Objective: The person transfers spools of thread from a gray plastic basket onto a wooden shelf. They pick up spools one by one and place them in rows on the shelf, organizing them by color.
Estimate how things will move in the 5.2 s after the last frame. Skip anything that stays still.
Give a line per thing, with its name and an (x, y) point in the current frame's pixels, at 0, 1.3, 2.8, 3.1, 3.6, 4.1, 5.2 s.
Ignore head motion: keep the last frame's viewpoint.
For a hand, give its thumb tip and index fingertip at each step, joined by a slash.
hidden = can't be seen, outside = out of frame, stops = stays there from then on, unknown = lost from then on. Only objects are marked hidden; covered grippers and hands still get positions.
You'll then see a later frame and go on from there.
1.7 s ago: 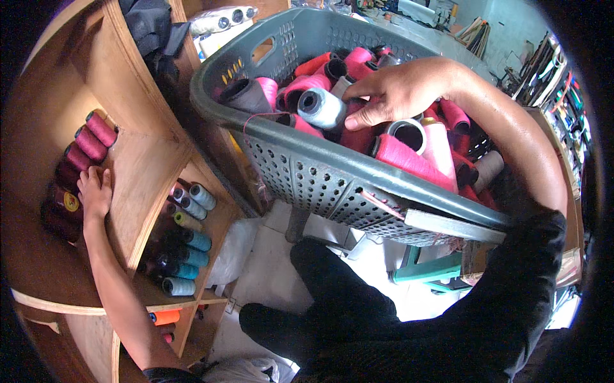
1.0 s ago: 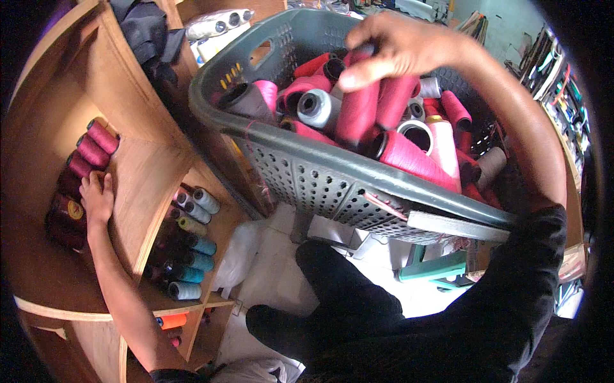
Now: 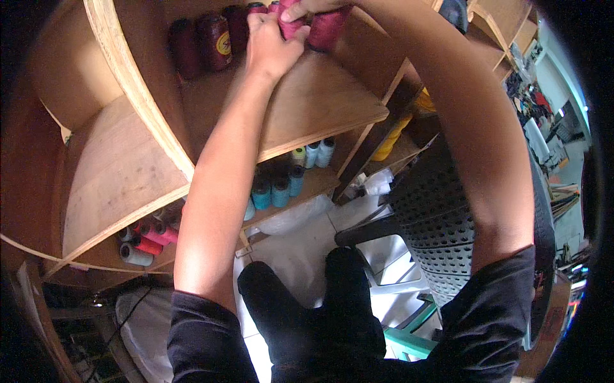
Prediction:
dark pink thread spool: (291, 19) (252, 27) (252, 27) (252, 27) (252, 27) hidden hidden
rose pink thread spool: (328, 27) (279, 25) (274, 21) (274, 21) (274, 21) hidden hidden
left hand: (308, 32)/(285, 18) (243, 59)/(236, 60) (252, 65)/(243, 61) (277, 59)/(256, 57) (273, 44)/(258, 41) (467, 86)/(468, 76) (501, 261)/(508, 224)
right hand: (292, 20)/outside (268, 12)/(265, 12) (258, 54)/(271, 39) (272, 46)/(281, 36) (483, 119)/(485, 97) unknown

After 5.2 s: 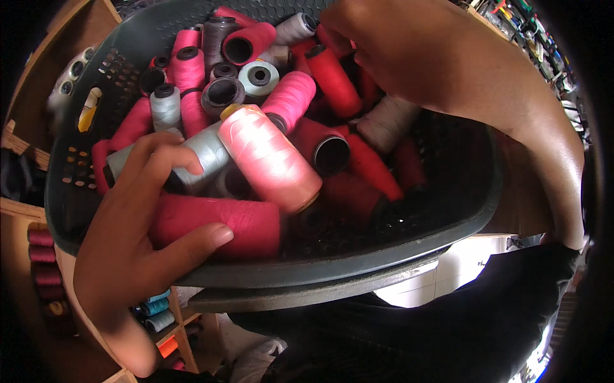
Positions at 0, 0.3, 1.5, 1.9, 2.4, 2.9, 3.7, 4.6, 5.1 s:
dark pink thread spool: (409, 165) (410, 166) (216, 100) (155, 119) (128, 112) (49, 310) (68, 350) (55, 329) (47, 290)
dark red thread spool: (351, 197) (351, 197) (351, 197) (357, 173) (364, 135) (136, 285) (74, 332) (66, 309) (50, 273)
rose pink thread spool: (319, 144) (319, 144) (319, 144) (307, 147) (323, 106) hidden (47, 264) (47, 251) (46, 249)
left hand: (216, 244)/(192, 165) (209, 250)/(192, 208) (206, 172)/(204, 100) (173, 160)/(156, 118) (149, 150)/(140, 122) unknown
right hand: (374, 65)/(380, 56) (409, 167)/(423, 138) (381, 111)/(343, 33) (346, 215)/(313, 132) (380, 138)/(302, 88) unknown

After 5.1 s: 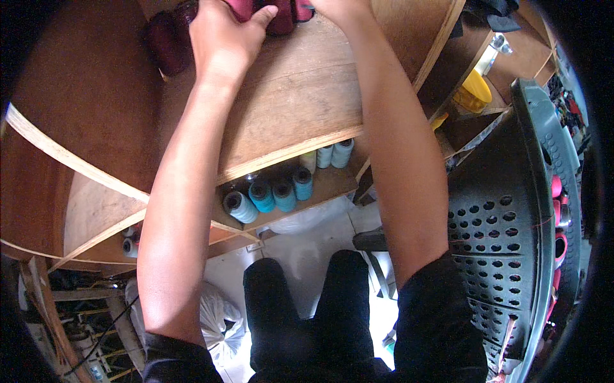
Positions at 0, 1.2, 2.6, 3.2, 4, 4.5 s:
dark pink thread spool: (240, 10) (188, 32) hidden hidden hidden hidden
rose pink thread spool: (303, 10) (300, 16) (316, 13) (308, 13) outside outside
left hand: (264, 10)/outside (204, 47)/(177, 38) (222, 80)/(205, 83) (219, 82)/(198, 74) (219, 54)/(212, 49) (502, 306)/(542, 254)
right hand: outside outside (304, 17)/(312, 13) (305, 22)/(312, 18) (514, 51)/(499, 45) (581, 215)/(579, 206)

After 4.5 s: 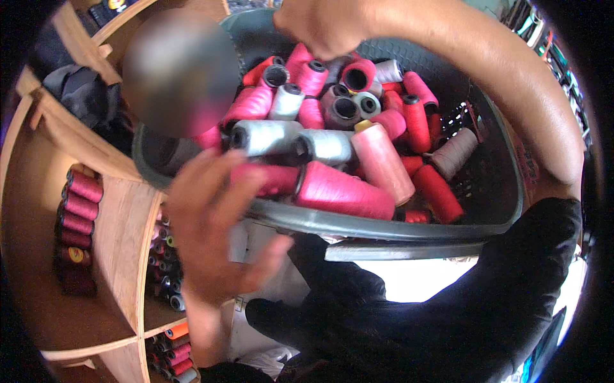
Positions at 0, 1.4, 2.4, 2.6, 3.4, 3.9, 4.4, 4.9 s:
large bright pink thread spool: (343, 191) (343, 191) (287, 93) (278, 100) (282, 103) hidden hidden hidden
red thread spool: (437, 192) (476, 112) (456, 116) (456, 116) hidden hidden hidden hidden
peach thread cone: (382, 163) (382, 163) (382, 163) (382, 163) (400, 152) (415, 176) hidden hidden
slim rose pink thread spool: hidden hidden hidden hidden (444, 138) (414, 55) (88, 212) (83, 323)
plastic-wrapped magenta thread spool: hidden hidden hidden hidden hidden (379, 150) (91, 265) (69, 253)
left hand: (273, 231)/(242, 178) (285, 232)/(277, 165) (248, 115)/(252, 70) (246, 111)/(240, 77) (352, 203)/(377, 194) (367, 176)/(396, 125) (72, 261)/(32, 242) (51, 253)/(41, 244)
right hand: (317, 46)/(315, 41) (486, 100)/(482, 90) (451, 188)/(454, 189) (449, 190)/(452, 189) (459, 117)/(447, 90) (442, 44)/(431, 34) unknown

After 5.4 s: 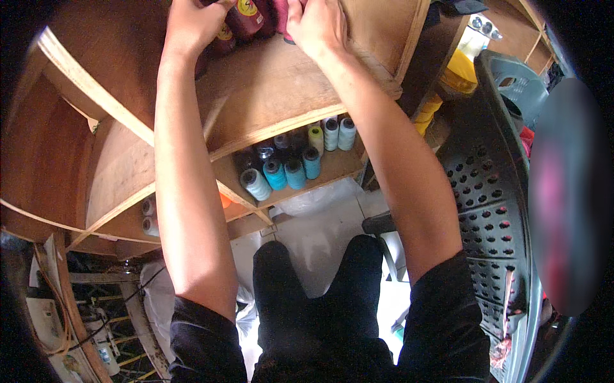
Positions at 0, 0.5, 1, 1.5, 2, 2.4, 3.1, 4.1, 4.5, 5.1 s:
slim rose pink thread spool: (285, 16) (288, 15) (281, 16) (266, 18) (245, 27) (233, 16) stops
plastic-wrapped magenta thread spool: (248, 17) (215, 40) (213, 32) (214, 27) (196, 23) (294, 27) (220, 64) (192, 92) (211, 79) hidden
pink thread spool: hidden hidden hidden hidden hidden hidden (284, 9) (285, 16) (285, 21) (310, 27)
left hand: outside (209, 26)/(207, 6) (217, 41)/(191, 14) (229, 33)/(197, 17) (219, 15)/(169, 8) (314, 38)/outside (257, 51)/(223, 49) (222, 71)/(196, 76) (216, 50)/(199, 60) outside/(211, 1)
right hand: outside (284, 32)/(299, 22) (273, 44)/(293, 33) (269, 52)/(286, 33) (261, 59)/(275, 39) (272, 43)/(273, 22) (299, 5)/(314, 12) (178, 30)/(182, 15) outside outside

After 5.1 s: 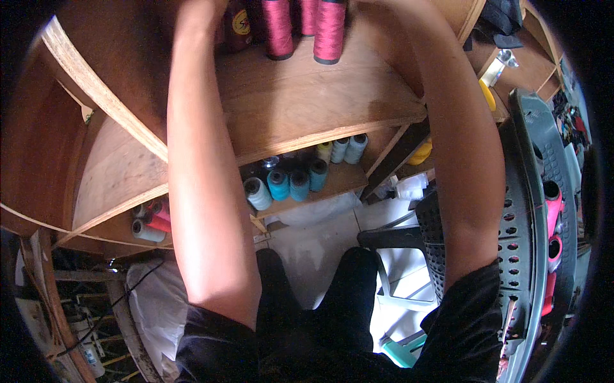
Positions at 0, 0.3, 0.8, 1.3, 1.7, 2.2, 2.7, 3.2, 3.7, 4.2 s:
slim rose pink thread spool: (277, 29) (283, 34) (260, 45) hidden hidden hidden hidden hidden hidden hidden
plastic-wrapped magenta thread spool: hidden hidden hidden hidden hidden (238, 30) (217, 51) (215, 60) (203, 208) (221, 226)
pink thread spool: (329, 31) (329, 31) (329, 31) (329, 31) (315, 28) (302, 27) (292, 26) hidden hidden hidden
left hand: outside (238, 6)/outside (199, 18)/(192, 2) outside outside (235, 43)/(219, 15) (231, 70)/(198, 66) (240, 78)/(207, 67) (242, 206)/(206, 185) (218, 214)/(199, 171)
right hand: outside (276, 6)/(276, 1) (256, 18)/(251, 10) outside outside outside (282, 45)/(294, 33) (226, 52)/(235, 34) (212, 70)/(215, 61) (214, 42)/(240, 26)

